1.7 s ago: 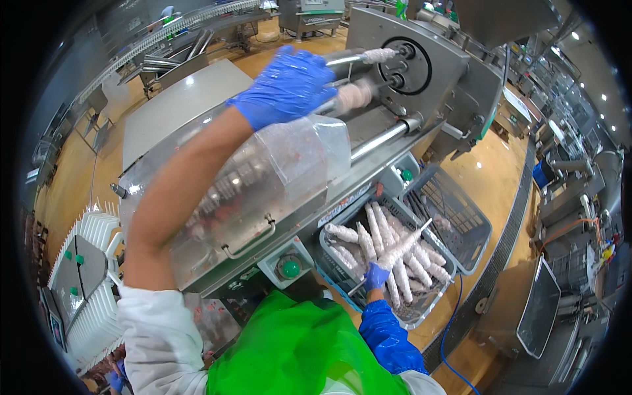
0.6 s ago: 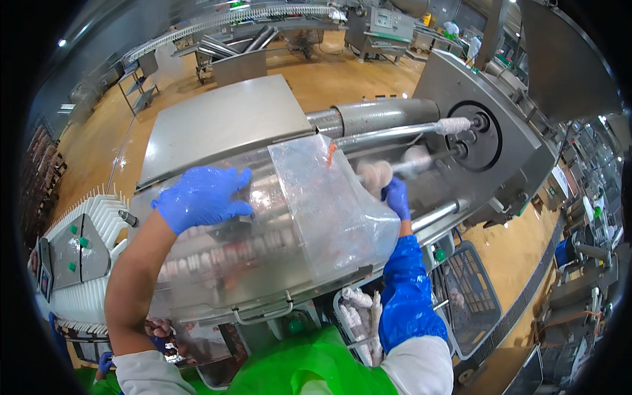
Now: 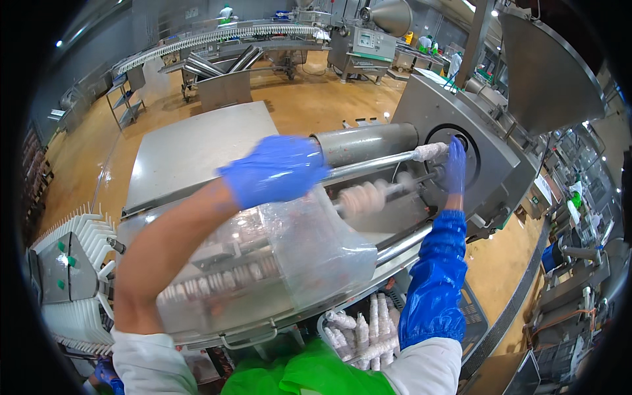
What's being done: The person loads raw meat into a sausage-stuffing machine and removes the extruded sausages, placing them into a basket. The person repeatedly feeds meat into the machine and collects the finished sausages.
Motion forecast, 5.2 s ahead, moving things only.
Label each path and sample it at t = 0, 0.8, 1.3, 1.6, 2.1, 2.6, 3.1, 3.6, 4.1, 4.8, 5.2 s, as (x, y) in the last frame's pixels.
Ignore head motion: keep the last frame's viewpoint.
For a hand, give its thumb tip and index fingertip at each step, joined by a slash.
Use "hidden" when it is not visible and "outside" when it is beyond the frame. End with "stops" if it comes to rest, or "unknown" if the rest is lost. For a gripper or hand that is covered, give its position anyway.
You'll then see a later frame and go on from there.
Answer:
short bunched pale sausage casing: (431, 151) (376, 163) (401, 158) (412, 157) (399, 162) stops
left hand: (314, 181)/(309, 175) (318, 183)/(312, 185) (238, 200)/(232, 202) (187, 225)/(190, 231) (267, 359)/(269, 358) (277, 351)/(273, 350) (274, 358)/(272, 356) (279, 350)/(278, 350) (289, 340)/(287, 337) (282, 345)/(278, 343) (278, 341)/(276, 340)
right hand: (450, 148)/(450, 142) (379, 164)/(388, 146) (400, 167)/(405, 141) (403, 165)/(415, 137) (366, 244)/(369, 239) (369, 212)/(365, 206) (392, 197)/(388, 192) (368, 243)/(365, 238) (389, 235)/(390, 227) (369, 243)/(367, 247) (358, 249)/(360, 248)

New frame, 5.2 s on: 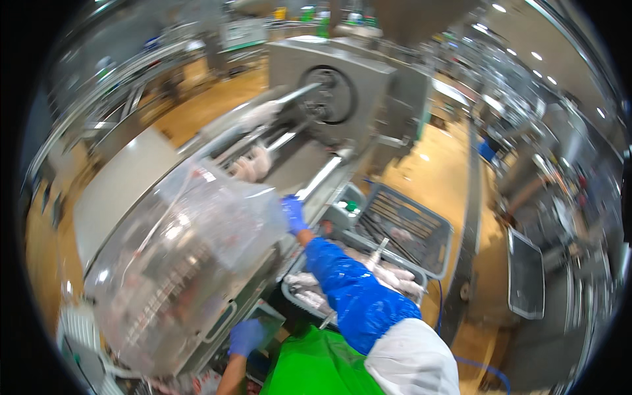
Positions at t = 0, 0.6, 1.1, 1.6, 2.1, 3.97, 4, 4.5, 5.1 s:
right hand: (274, 212)/(276, 211) (275, 212)/(278, 210) (277, 209)/(281, 207) (275, 208)/(277, 206) (268, 203)/(267, 205) (326, 207)/(335, 195) (320, 203)/(327, 190) (258, 179)/(253, 175) (339, 213)/(345, 206)

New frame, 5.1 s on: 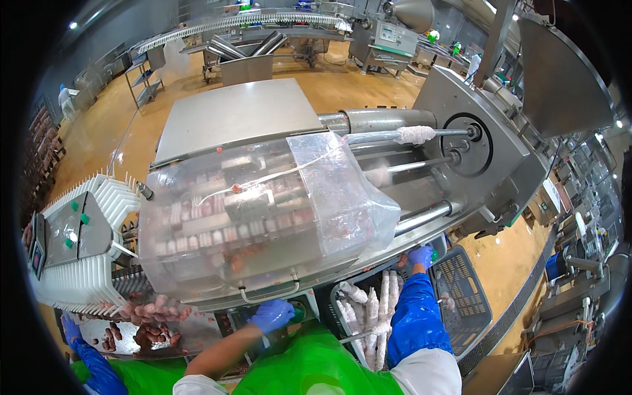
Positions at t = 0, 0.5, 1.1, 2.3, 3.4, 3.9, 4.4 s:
left hand: (296, 316)/(294, 315) (296, 316)/(294, 314) (296, 315)/(294, 311) (293, 317)/(288, 314) (312, 324)/(311, 323) (336, 287)/(345, 296) (266, 328)/(271, 332)
right hand: (420, 254)/(428, 252) (423, 258)/(430, 258) (418, 260)/(429, 258) (418, 259)/(432, 255) (403, 255)/(405, 254) (380, 273)/(378, 266) (383, 185)/(376, 178)

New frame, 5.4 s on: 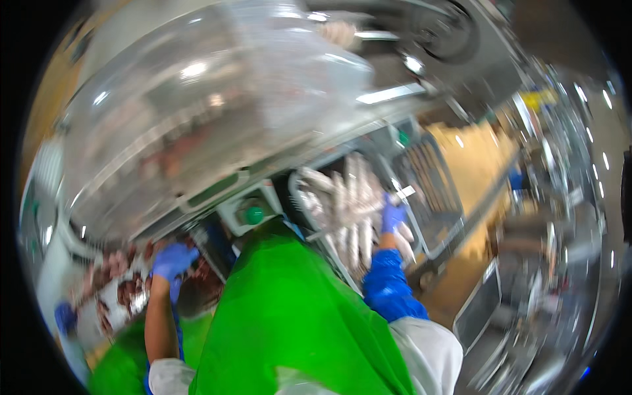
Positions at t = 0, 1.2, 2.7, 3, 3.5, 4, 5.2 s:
bunched white sausage casing sleeve: (362, 212) (188, 50) outside outside outside outside outside
metal casing carrier rod: (341, 222) (194, 88) (153, 77) (148, 73) (171, 47) (419, 177) hidden
left hand: (195, 250)/(187, 248) (183, 104)/(171, 69) (131, 81)/(114, 79) (127, 82)/(112, 77) (116, 73)/(102, 67) (240, 7)/outside (291, 1)/(279, 6)
right hand: (386, 194)/(400, 201) (338, 54)/(345, 43) (279, 17)/(277, 5) (156, 52)/(142, 30) (226, 25)/(228, 16) (418, 169)/(413, 169) outside

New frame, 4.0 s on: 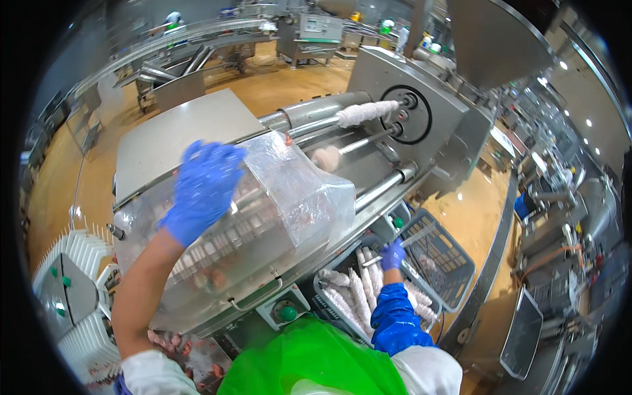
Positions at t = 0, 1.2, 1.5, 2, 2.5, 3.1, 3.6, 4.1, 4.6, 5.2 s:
bunched white sausage casing sleeve: (367, 112) (324, 114) (340, 113) (351, 112) (333, 115) stops
long white sausage casing on a metal rod: hidden (354, 294) (354, 294) (354, 294) (354, 294) (354, 294) (354, 294) (357, 295) (389, 289) (452, 273)
left hand: (235, 175)/(241, 153) (261, 151)/(253, 155) (190, 181)/(184, 187) (115, 236)/(119, 245) (284, 310)/(283, 332) (209, 378)/(211, 376) (205, 360)/(199, 357) (254, 378)/(245, 374) (327, 284)/(329, 269) (357, 269)/(357, 260)
right hand: (399, 237)/(395, 239) (325, 114)/(332, 88) (287, 141)/(290, 129) (299, 131)/(297, 99) (328, 197)/(325, 193) (317, 171)/(310, 160) (400, 307)/(402, 306) (353, 318)/(363, 307) (394, 304)/(395, 288) (481, 263)/(480, 247)

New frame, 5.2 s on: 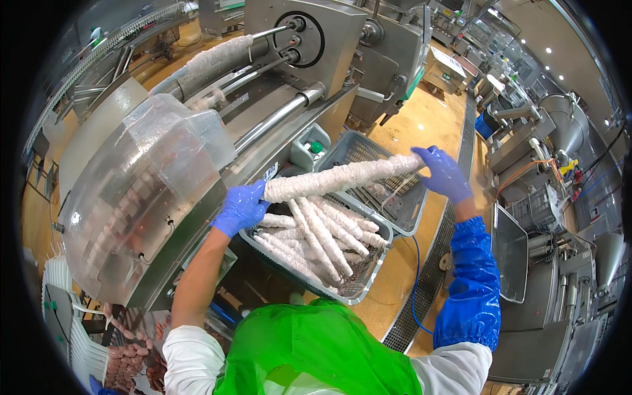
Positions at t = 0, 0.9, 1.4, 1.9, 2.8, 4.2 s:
long white sausage casing on a metal rod: (343, 178) (281, 145) (302, 165) (305, 179) (280, 187) (298, 182)
left hand: (266, 202)/(263, 192) (221, 203)/(203, 165) (246, 229)/(234, 228) (251, 216)/(238, 203) (235, 243)/(225, 225) (261, 225)/(253, 225)
right hand: (424, 174)/(417, 154) (277, 214)/(278, 197) (404, 93)/(372, 81) (410, 136)/(391, 140) (376, 126)/(355, 131) (327, 157)/(308, 160)

